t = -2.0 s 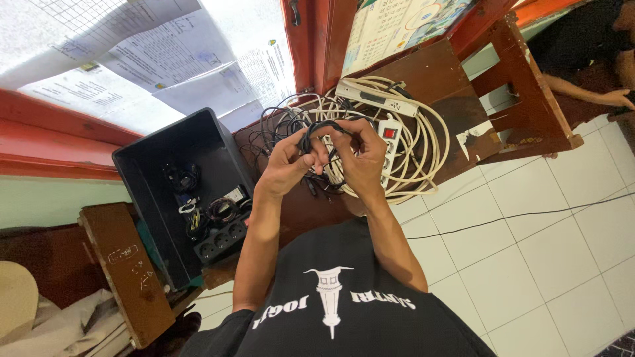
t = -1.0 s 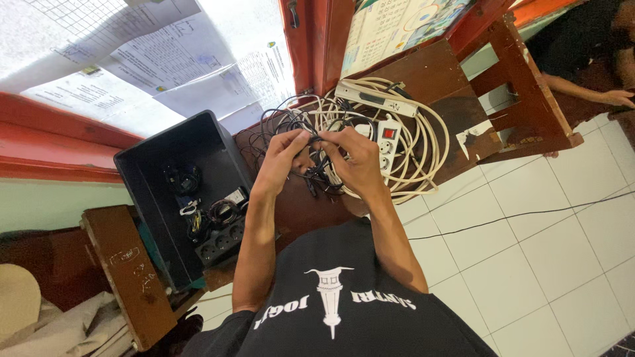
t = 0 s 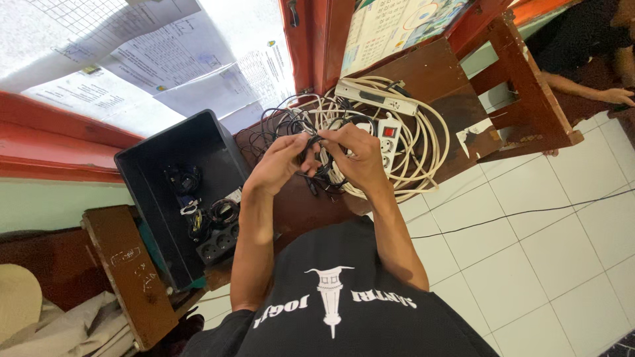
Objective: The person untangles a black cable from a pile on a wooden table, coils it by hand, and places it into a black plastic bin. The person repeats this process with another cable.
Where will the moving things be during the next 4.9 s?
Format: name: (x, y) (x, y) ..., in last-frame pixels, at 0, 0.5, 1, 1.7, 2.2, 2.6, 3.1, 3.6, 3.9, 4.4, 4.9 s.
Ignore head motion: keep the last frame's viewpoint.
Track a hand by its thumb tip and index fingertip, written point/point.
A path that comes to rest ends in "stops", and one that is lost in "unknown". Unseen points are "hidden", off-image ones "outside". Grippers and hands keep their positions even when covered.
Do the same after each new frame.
coiled black cable: (316, 151) (317, 137) (316, 134) (322, 155) (322, 154) (308, 141) (311, 144) (296, 134) (292, 130) (302, 130) (301, 128)
left hand: (302, 134)/(316, 150) (295, 123)/(308, 135) (296, 121)/(309, 135) (310, 137)/(326, 148) (309, 140)/(323, 145) (291, 126)/(304, 139) (294, 122)/(306, 136) (273, 119)/(288, 128) (266, 116)/(283, 125) (284, 120)/(297, 122) (281, 120)/(295, 122)
right hand: (326, 141)/(320, 130) (337, 122)/(333, 120) (348, 119)/(342, 119) (344, 118)/(340, 120) (339, 118)/(337, 117) (323, 125)/(326, 123) (320, 136)/(322, 138) (355, 132)/(335, 138) (340, 151)/(335, 166) (314, 136)/(316, 133) (303, 156)/(308, 147)

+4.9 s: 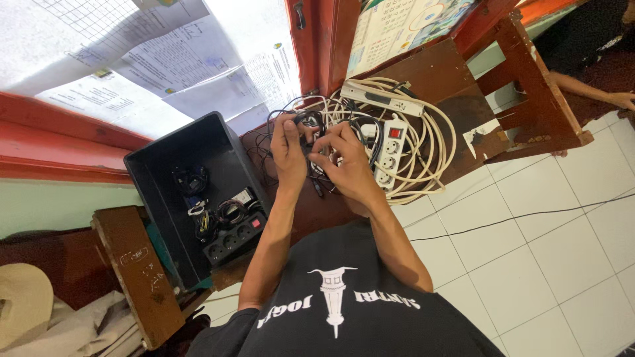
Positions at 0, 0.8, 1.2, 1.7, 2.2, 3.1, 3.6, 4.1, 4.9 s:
coiled black cable: (309, 131) (307, 128) (317, 129) (303, 127) (311, 120) (323, 141) (319, 154) (323, 145) (341, 146)
left hand: (289, 123)/(303, 124) (289, 122)/(300, 123) (305, 126)/(309, 125) (284, 117)/(295, 121) (291, 124)/(303, 124) (278, 139)/(282, 131) (309, 135)/(317, 146) (313, 131)/(321, 135) (321, 129)/(334, 141)
right hand: (311, 158)/(315, 150) (304, 162)/(308, 156) (310, 151)/(311, 147) (308, 210)/(299, 203) (338, 128)/(340, 131) (339, 132)/(335, 125) (318, 150)/(316, 138) (328, 139)/(331, 128) (352, 118)/(344, 129)

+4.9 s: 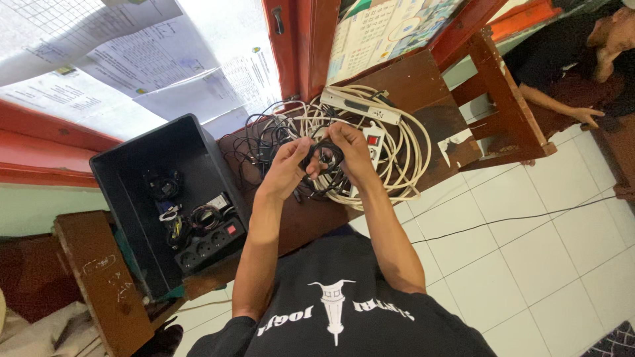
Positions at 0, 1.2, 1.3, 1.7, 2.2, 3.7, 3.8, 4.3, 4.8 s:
coiled black cable: (323, 157) (315, 166) (314, 167) (303, 155) (299, 151) (306, 163) (306, 161) (308, 162) (312, 167)
left hand: (303, 140)/(316, 152) (301, 150)/(310, 172) (300, 151)/(306, 170) (283, 139)/(286, 160) (278, 138)/(281, 162) (293, 142)/(301, 163) (292, 143)/(305, 157) (295, 144)/(307, 160) (299, 148)/(307, 165)
right hand: (334, 129)/(326, 139) (317, 159)/(311, 148) (315, 157)/(311, 148) (325, 149)/(318, 147) (311, 161)/(306, 171) (308, 174)/(307, 172) (309, 172)/(305, 165) (312, 173)/(314, 155) (305, 172)/(322, 154)

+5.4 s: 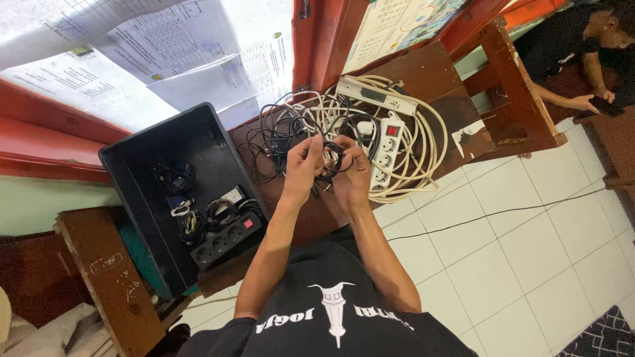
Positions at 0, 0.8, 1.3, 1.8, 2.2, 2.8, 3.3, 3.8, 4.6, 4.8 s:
coiled black cable: (330, 159) (327, 167) (322, 166) (316, 169) (307, 158) (308, 155) (310, 151) (309, 151) (299, 146) (302, 148)
left hand: (316, 138)/(325, 156) (310, 159)/(318, 168) (305, 160)/(311, 166) (321, 178)/(320, 178) (318, 162)/(318, 160) (323, 160)/(323, 155) (325, 154)/(327, 142) (326, 154)/(327, 148) (270, 135)/(290, 147) (272, 135)/(293, 149)
right hand: (350, 159)/(344, 159) (351, 144)/(345, 154) (339, 136)/(339, 151) (340, 140)/(329, 143) (323, 154)/(323, 156) (324, 159)/(323, 156) (320, 154)/(321, 148) (320, 160)/(323, 143) (316, 160)/(316, 162) (314, 162)/(319, 166)

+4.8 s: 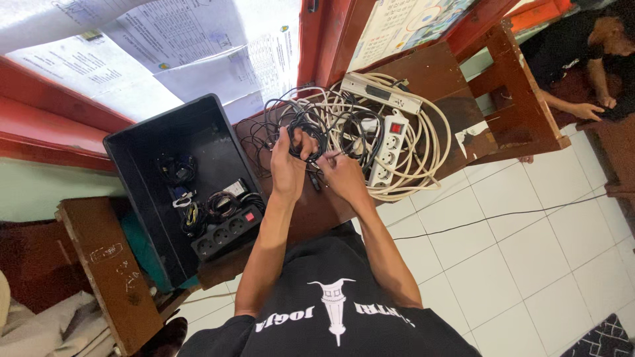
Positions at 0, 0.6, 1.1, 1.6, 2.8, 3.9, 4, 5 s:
coiled black cable: (308, 142) (302, 141) (307, 149) (319, 146) (328, 163) (310, 145) (309, 145) (322, 148)
left hand: (279, 128)/(298, 142) (273, 128)/(292, 143) (278, 132)/(298, 152) (297, 141)/(318, 147) (312, 144)/(315, 161) (286, 126)/(294, 146) (285, 126)/(294, 145) (298, 128)/(306, 147)
right hand: (318, 157)/(323, 161) (351, 143)/(362, 129) (327, 157)/(328, 172) (339, 139)/(331, 129) (329, 140)/(324, 144) (332, 160)/(330, 156) (326, 163)/(325, 162) (336, 147)/(329, 136)

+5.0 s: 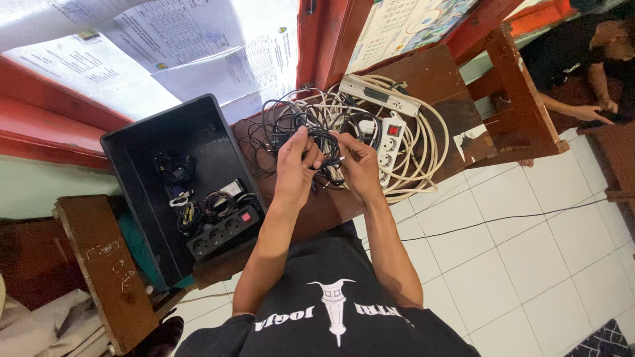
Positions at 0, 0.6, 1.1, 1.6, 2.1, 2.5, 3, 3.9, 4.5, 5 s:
coiled black cable: (321, 148) (322, 146) (318, 146) (319, 147) (327, 151) (333, 166) (333, 165) (311, 136) (321, 154) (303, 143)
left hand: (298, 128)/(306, 147) (303, 128)/(310, 149) (307, 131)/(313, 143) (308, 135)/(315, 150) (305, 137)/(315, 150) (319, 152)/(326, 172) (315, 146)/(331, 163) (314, 135)/(315, 146) (328, 157)/(329, 160) (287, 131)/(305, 141)
right hand: (336, 148)/(329, 136) (341, 159)/(335, 130) (323, 155)/(322, 140) (325, 159)/(325, 152) (380, 140)/(371, 139) (361, 136)/(356, 134) (367, 121)/(362, 119) (321, 152)/(321, 144) (386, 117)/(379, 114) (351, 134)/(343, 141)

